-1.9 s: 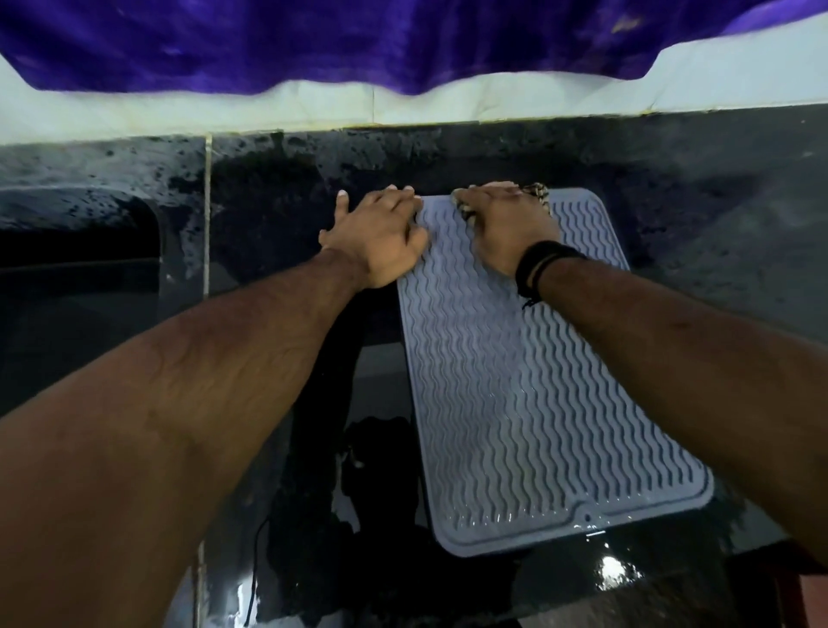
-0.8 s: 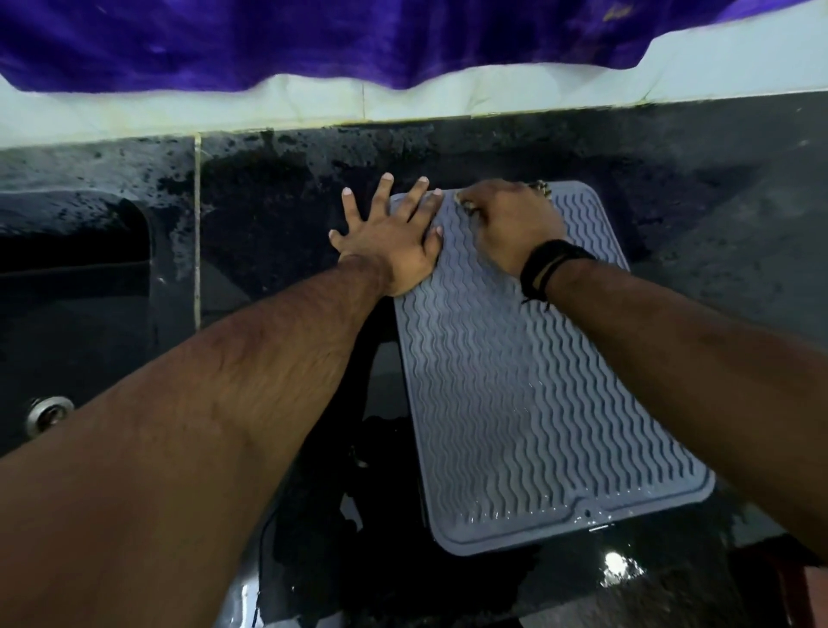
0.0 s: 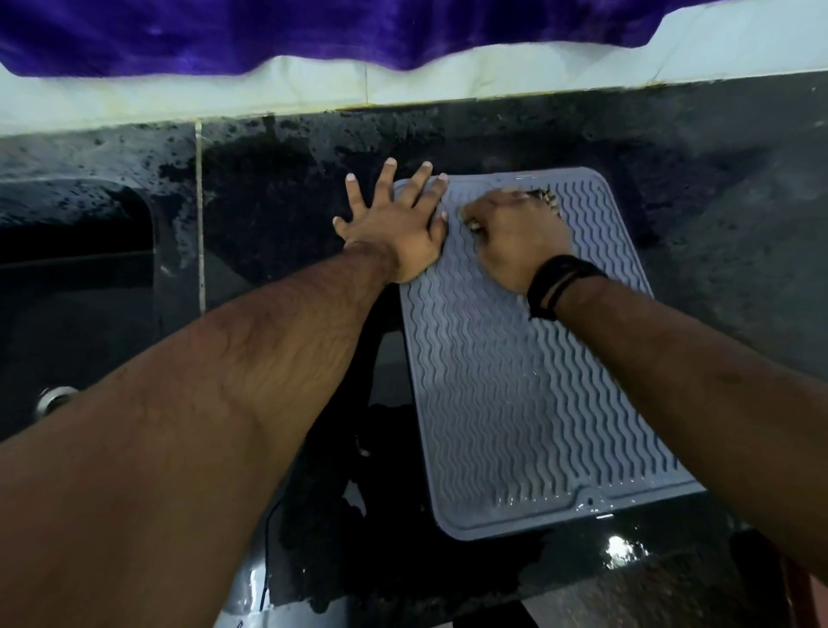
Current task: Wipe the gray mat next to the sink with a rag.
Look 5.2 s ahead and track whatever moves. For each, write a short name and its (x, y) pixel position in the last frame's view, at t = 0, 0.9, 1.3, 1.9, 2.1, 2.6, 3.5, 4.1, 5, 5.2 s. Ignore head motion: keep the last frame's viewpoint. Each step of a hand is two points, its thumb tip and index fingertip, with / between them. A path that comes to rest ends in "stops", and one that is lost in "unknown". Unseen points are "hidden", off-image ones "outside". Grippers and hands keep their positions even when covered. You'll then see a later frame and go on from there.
brown patterned rag: (517, 207) (518, 192) (525, 214) (529, 240) (517, 212) (528, 224) (540, 279) (550, 293) (570, 384) (571, 333)
right hand: (477, 231)/(469, 213) (472, 215)/(463, 195) (485, 234)/(473, 211) (491, 263)/(478, 239) (474, 232)/(464, 212) (488, 249)/(475, 221) (496, 310)/(484, 287) (507, 336)/(491, 310) (541, 430)/(515, 402) (537, 361)/(509, 330)

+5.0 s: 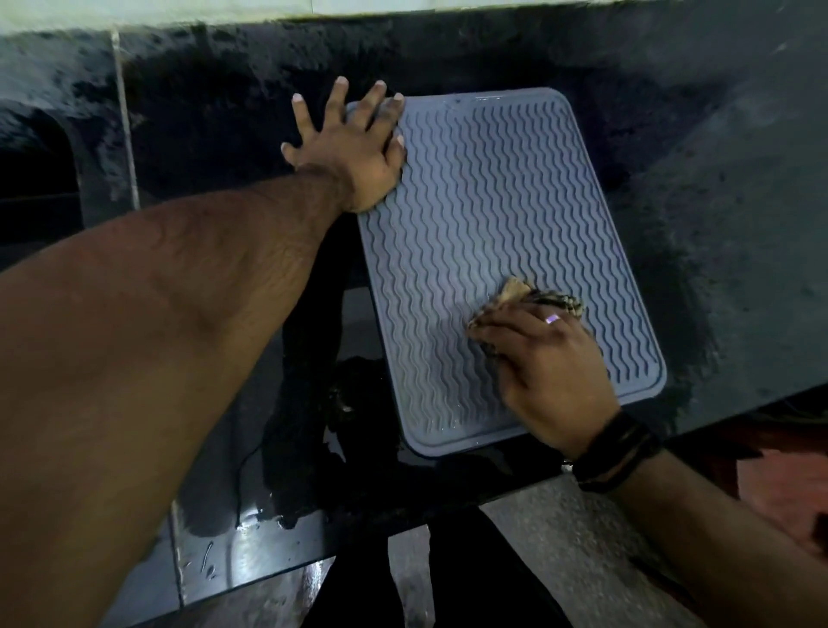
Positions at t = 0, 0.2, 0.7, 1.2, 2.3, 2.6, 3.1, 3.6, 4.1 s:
brown patterned rag: (527, 308) (527, 257) (539, 333) (545, 350) (557, 340) (570, 392) (568, 242) (509, 102) (511, 105)
left hand: (400, 138)/(394, 97) (400, 139)/(394, 98) (401, 138)/(395, 98) (398, 138)/(394, 98) (397, 140)/(394, 98) (397, 138)/(394, 96) (427, 140)/(402, 106) (433, 143)/(436, 92) (446, 145)/(432, 97)
right hand: (498, 353)/(475, 330) (494, 285)/(468, 259) (515, 375)/(488, 354) (519, 398)/(495, 373) (526, 374)/(498, 340) (553, 455)/(517, 419) (564, 251)/(544, 220) (472, 135)/(458, 100) (477, 134)/(466, 116)

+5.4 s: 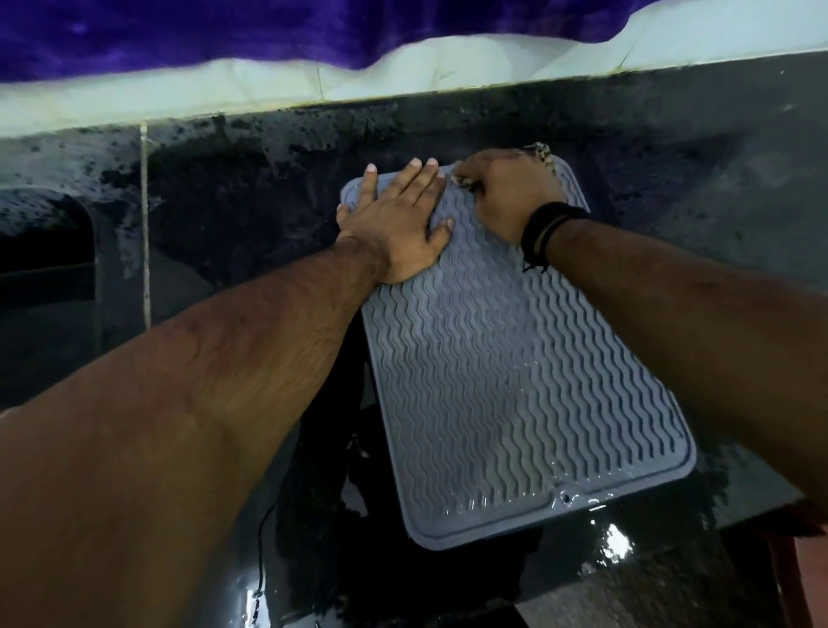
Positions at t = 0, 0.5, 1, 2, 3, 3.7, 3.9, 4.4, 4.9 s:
brown patterned rag: (512, 166) (510, 169) (511, 158) (539, 216) (534, 222) (549, 260) (556, 253) (568, 307) (569, 304)
right hand: (474, 189)/(462, 170) (479, 192)/(467, 180) (476, 182)/(462, 170) (497, 232)/(488, 233) (495, 249)/(487, 240) (513, 292)/(505, 280) (518, 270)/(508, 261) (531, 343)/(516, 332) (531, 342)/(519, 327)

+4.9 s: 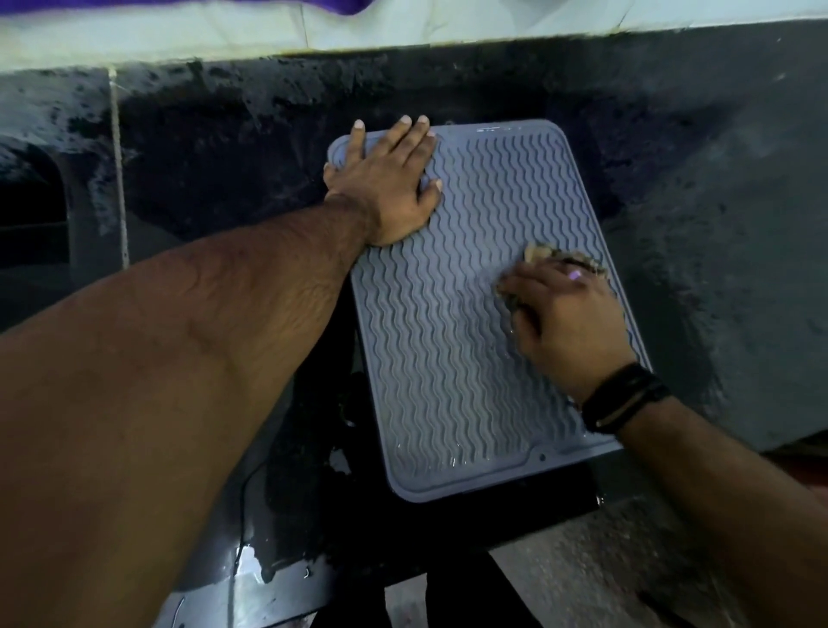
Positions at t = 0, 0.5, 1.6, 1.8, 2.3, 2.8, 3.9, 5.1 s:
brown patterned rag: (555, 269) (551, 260) (607, 415) (612, 397) (599, 392) (624, 413) (534, 113) (547, 130)
left hand: (440, 181)/(428, 130) (442, 181)/(427, 130) (442, 181)/(423, 130) (442, 180)/(425, 130) (440, 180)/(426, 129) (437, 180)/(426, 129) (465, 180)/(465, 130) (463, 184)/(462, 135)
right hand: (517, 307)/(506, 293) (504, 280)/(494, 268) (572, 466)/(548, 442) (580, 421)/(556, 394) (565, 437)/(546, 414) (592, 450)/(558, 419) (486, 146)/(476, 115) (501, 154)/(496, 150)

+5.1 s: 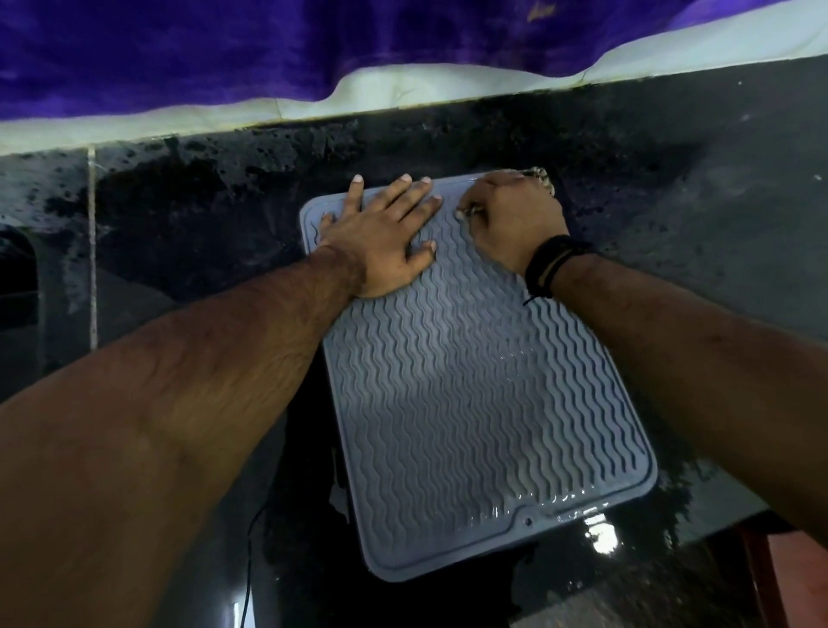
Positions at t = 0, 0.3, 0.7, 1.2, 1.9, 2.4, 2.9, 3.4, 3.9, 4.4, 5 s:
brown patterned rag: (514, 188) (513, 186) (511, 180) (507, 173) (511, 192) (519, 210) (521, 206) (528, 223) (532, 237) (542, 248) (557, 272)
left hand: (435, 241)/(434, 191) (436, 240)/(435, 189) (435, 243)/(435, 192) (436, 242)/(435, 191) (436, 242)/(435, 190) (437, 242)/(436, 189) (453, 239)/(437, 191) stops
right hand: (469, 213)/(467, 206) (469, 220)/(463, 200) (467, 208)/(459, 183) (465, 202)/(458, 181) (462, 222)/(466, 211) (472, 239)/(473, 226) (478, 238)/(477, 224) (482, 256)/(480, 241) (485, 268)/(481, 252) (495, 282)/(490, 268) (514, 303)/(503, 291)

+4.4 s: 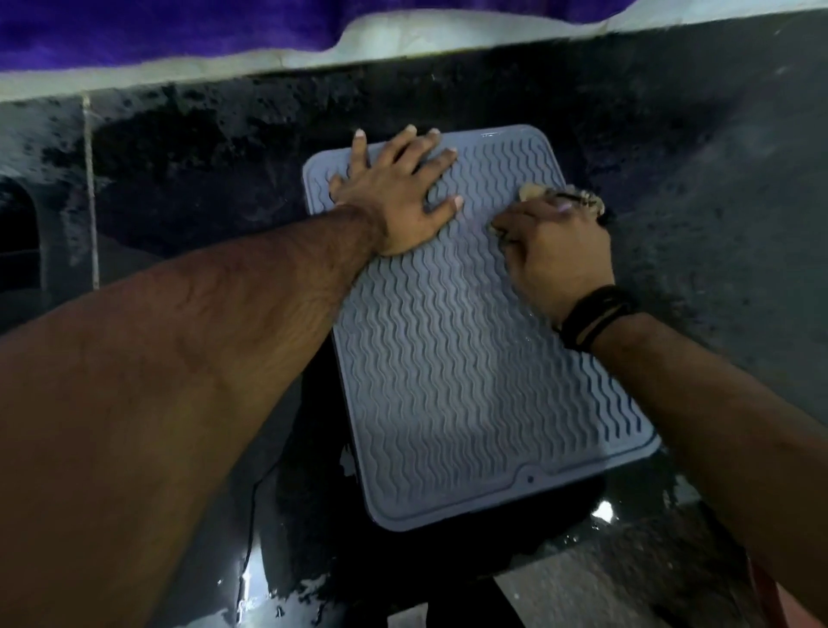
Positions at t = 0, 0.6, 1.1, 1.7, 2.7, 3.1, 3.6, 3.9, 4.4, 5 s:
brown patterned rag: (554, 206) (569, 231) (574, 241) (585, 278) (606, 326) (606, 330) (628, 367) (641, 411) (680, 364) (549, 128)
left hand: (460, 196)/(449, 144) (461, 197)/(449, 145) (461, 196)/(449, 145) (459, 196)/(448, 145) (459, 198)/(447, 144) (460, 198)/(448, 146) (461, 198)/(449, 144) (460, 199)/(447, 144) (466, 194)/(453, 138) (495, 195)/(482, 143)
right hand: (503, 241)/(498, 228) (523, 262)/(512, 251) (532, 274)/(519, 265) (546, 315)/(530, 305) (562, 368)/(547, 344) (564, 363)/(550, 341) (588, 391)/(571, 367) (604, 457)/(581, 430) (667, 377)/(635, 343) (507, 156)/(507, 121)

